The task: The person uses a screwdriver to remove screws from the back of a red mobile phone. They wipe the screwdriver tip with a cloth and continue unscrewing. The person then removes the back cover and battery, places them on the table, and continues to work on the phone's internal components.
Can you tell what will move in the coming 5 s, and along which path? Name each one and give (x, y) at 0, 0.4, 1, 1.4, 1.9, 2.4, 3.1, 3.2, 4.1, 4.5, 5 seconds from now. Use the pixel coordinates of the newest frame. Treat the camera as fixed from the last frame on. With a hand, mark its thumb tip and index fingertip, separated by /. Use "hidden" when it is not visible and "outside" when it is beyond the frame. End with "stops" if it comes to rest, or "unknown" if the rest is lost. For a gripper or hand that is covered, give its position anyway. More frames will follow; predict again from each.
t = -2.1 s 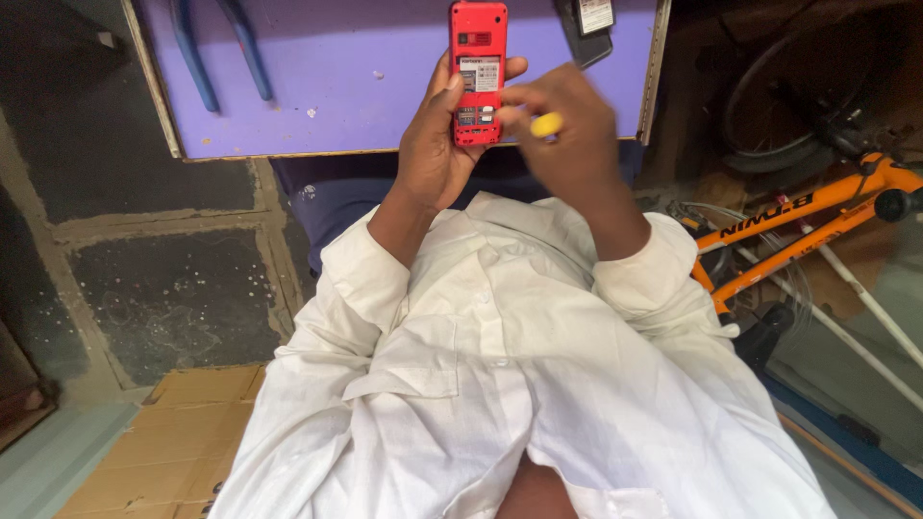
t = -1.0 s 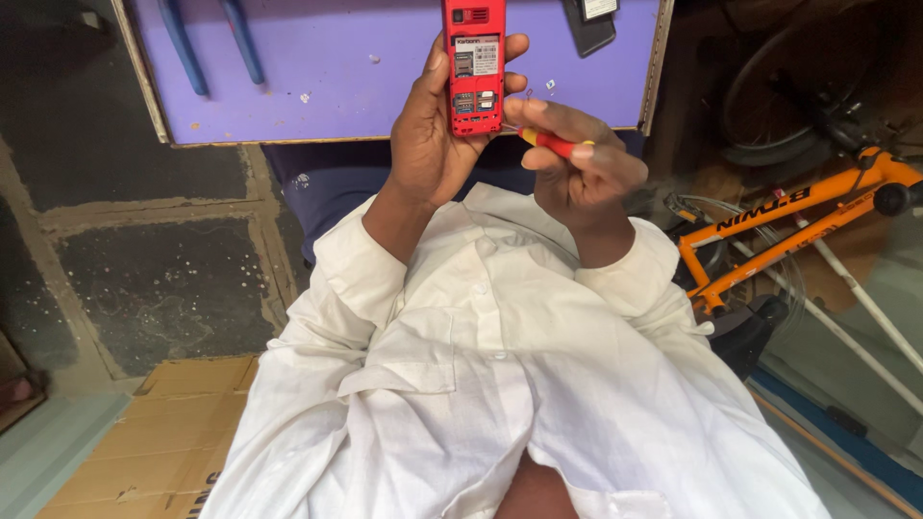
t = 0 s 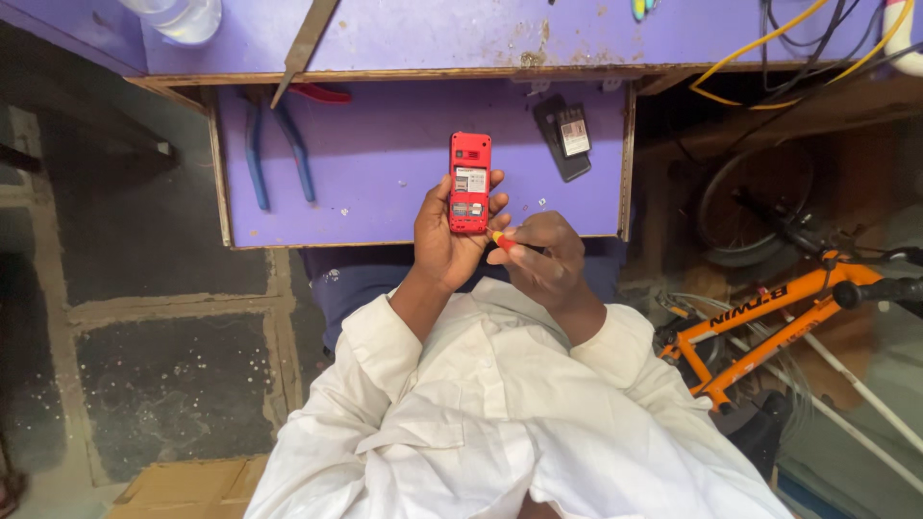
red mobile phone: (469, 183) (468, 179) (477, 169) (479, 175) (484, 172) (477, 175) (455, 164) (454, 162) (463, 150) (449, 138) (456, 145)
red and yellow screwdriver: (506, 244) (504, 237) (546, 235) (549, 243) (536, 246) (517, 230) (484, 210) (479, 200) (507, 181) (505, 176) (509, 170)
left hand: (442, 178)/(479, 163) (443, 176)/(479, 158) (442, 168)/(491, 147) (444, 170)/(495, 149) (452, 172)/(499, 151) (451, 171)/(488, 154) (430, 150)/(464, 134) (431, 145)/(468, 131) (451, 145)/(452, 120) (463, 157)/(433, 116) (474, 185)/(464, 175)
right hand: (482, 255)/(509, 248) (488, 249)/(517, 238) (549, 251)/(587, 233) (547, 258)/(589, 247) (515, 263)/(560, 251) (501, 233)/(530, 231) (476, 219)/(494, 210) (480, 207)/(493, 198) (502, 185)/(517, 179) (511, 185)/(530, 178) (514, 178)/(532, 170)

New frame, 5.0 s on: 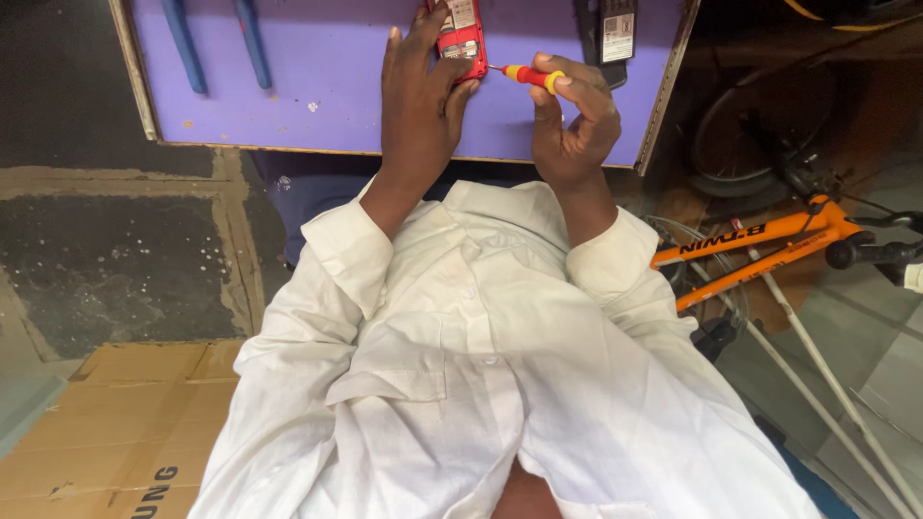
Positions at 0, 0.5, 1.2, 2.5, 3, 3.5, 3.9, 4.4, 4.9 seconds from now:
red and yellow screwdriver: (528, 75) (525, 77) (522, 72) (510, 75) (504, 70) (535, 66) (533, 75) (526, 77) (592, 53)
right hand: (532, 86)/(558, 80) (527, 87)/(554, 80) (508, 82)/(549, 74) (491, 83)/(528, 70) (495, 98)/(531, 75) (545, 78)/(565, 66) (540, 89)/(562, 74) (531, 89)/(552, 80) (638, 53)/(653, 31)

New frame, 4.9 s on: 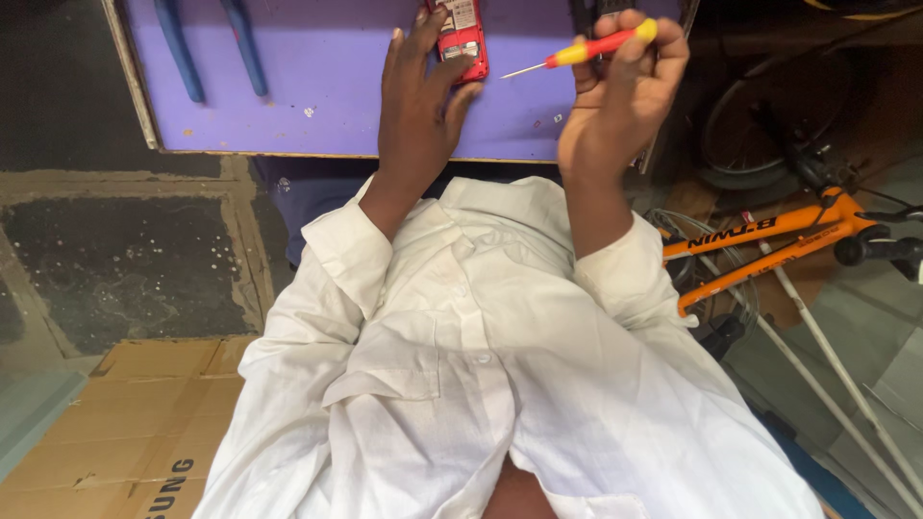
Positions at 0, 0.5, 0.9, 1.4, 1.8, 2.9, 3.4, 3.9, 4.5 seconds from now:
red and yellow screwdriver: (588, 49) (605, 68) (601, 86) (674, 53) (632, 63) (622, 72) outside outside (549, 18)
clear spray bottle: hidden hidden hidden hidden hidden hidden hidden outside (314, 88)
left hand: (482, 87)/(469, 58) (525, 124)/(506, 99) (502, 115)/(501, 103) (446, 88)/(440, 95) (504, 118)/(507, 125) (516, 119)/(516, 110) unknown
right hand: (635, 49)/(650, 25) (660, 63)/(671, 33) (649, 88)/(676, 61) (695, 57)/(732, 33) (659, 67)/(700, 32) (633, 88)/(697, 47) outside outside (580, 22)/outside

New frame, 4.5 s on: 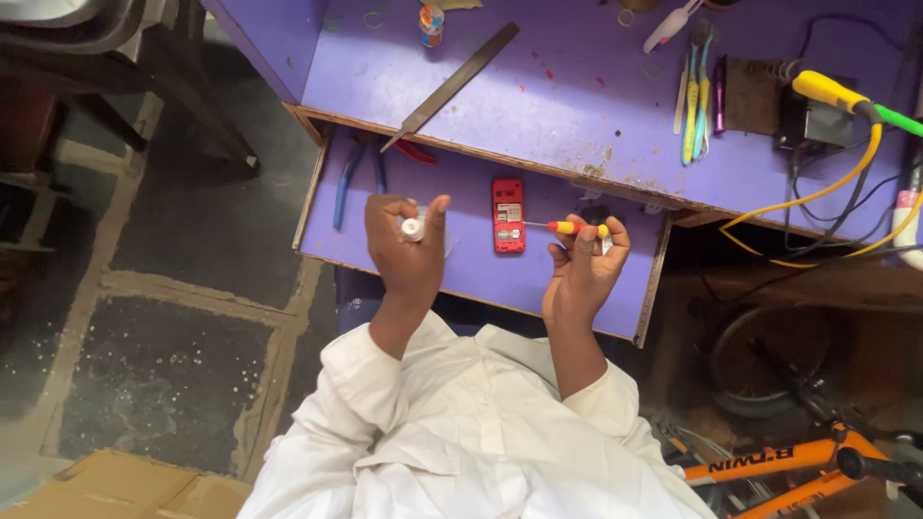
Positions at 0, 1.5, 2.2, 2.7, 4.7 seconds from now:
red and yellow screwdriver: (571, 228) (526, 253) (528, 251) (536, 250) (575, 257)
clear spray bottle: (415, 231) (465, 220) (471, 220) (472, 220) (343, 37)
small yellow cloth: (459, 3) hidden hidden hidden outside
left hand: (452, 200)/(411, 209) (483, 230)/(469, 211) (484, 233)/(470, 211) (485, 233)/(476, 213) (511, 13)/outside
right hand: (591, 232)/(607, 219) (524, 270)/(551, 274) (527, 269)/(553, 274) (540, 269)/(565, 269) (581, 267)/(594, 258)

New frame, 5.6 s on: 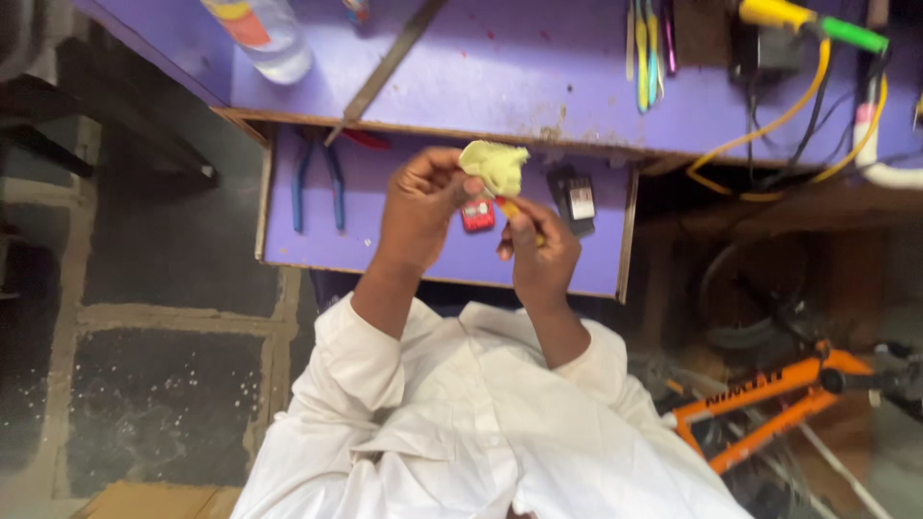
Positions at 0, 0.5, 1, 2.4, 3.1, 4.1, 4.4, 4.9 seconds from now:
red and yellow screwdriver: (513, 215) (512, 247) (529, 229) (534, 262) (567, 252) (545, 258) (541, 260) (591, 247)
small yellow cloth: (495, 166) (503, 209) (507, 193) (485, 268) (445, 197) (509, 224) (500, 232) (435, 121)
left hand: (477, 179)/(477, 162) (487, 218)/(487, 211) (483, 200)/(497, 198) (489, 234)/(473, 258) (423, 184)/(421, 199) (501, 224)/(502, 219) (492, 243)/(490, 232) (420, 135)/(413, 136)
right hand: (516, 217)/(512, 200) (527, 231)/(506, 262) (514, 234)/(531, 224) (526, 264)/(531, 253) (568, 261)/(564, 250) (531, 263)/(548, 246) (529, 266)/(544, 250) (577, 256)/(596, 242)

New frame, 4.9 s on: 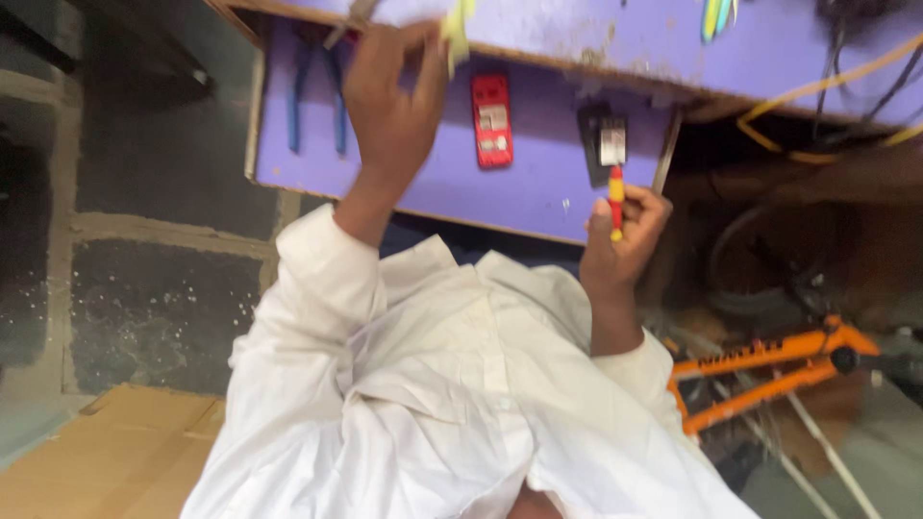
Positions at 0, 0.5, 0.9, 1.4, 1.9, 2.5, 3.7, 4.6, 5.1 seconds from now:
red mobile phone: (492, 121) (492, 121) (499, 137) (500, 140) (501, 139) (499, 139) (499, 137) (498, 129) (499, 130)
red and yellow screwdriver: (616, 198) (577, 196) (557, 171) (544, 165) (544, 164) (546, 165) (533, 163) stops
left hand: (438, 46)/(430, 45) (477, 129)/(463, 98) (504, 180)/(498, 151) (496, 177)/(499, 159) stops
right hand: (600, 206)/(622, 192) (569, 205)/(592, 197) (556, 178)/(579, 164) (541, 173)/(562, 166) (541, 174)/(561, 165) (541, 170)/(564, 165) (525, 179)/(552, 163) (521, 175)/(549, 161) (517, 175)/(551, 161)

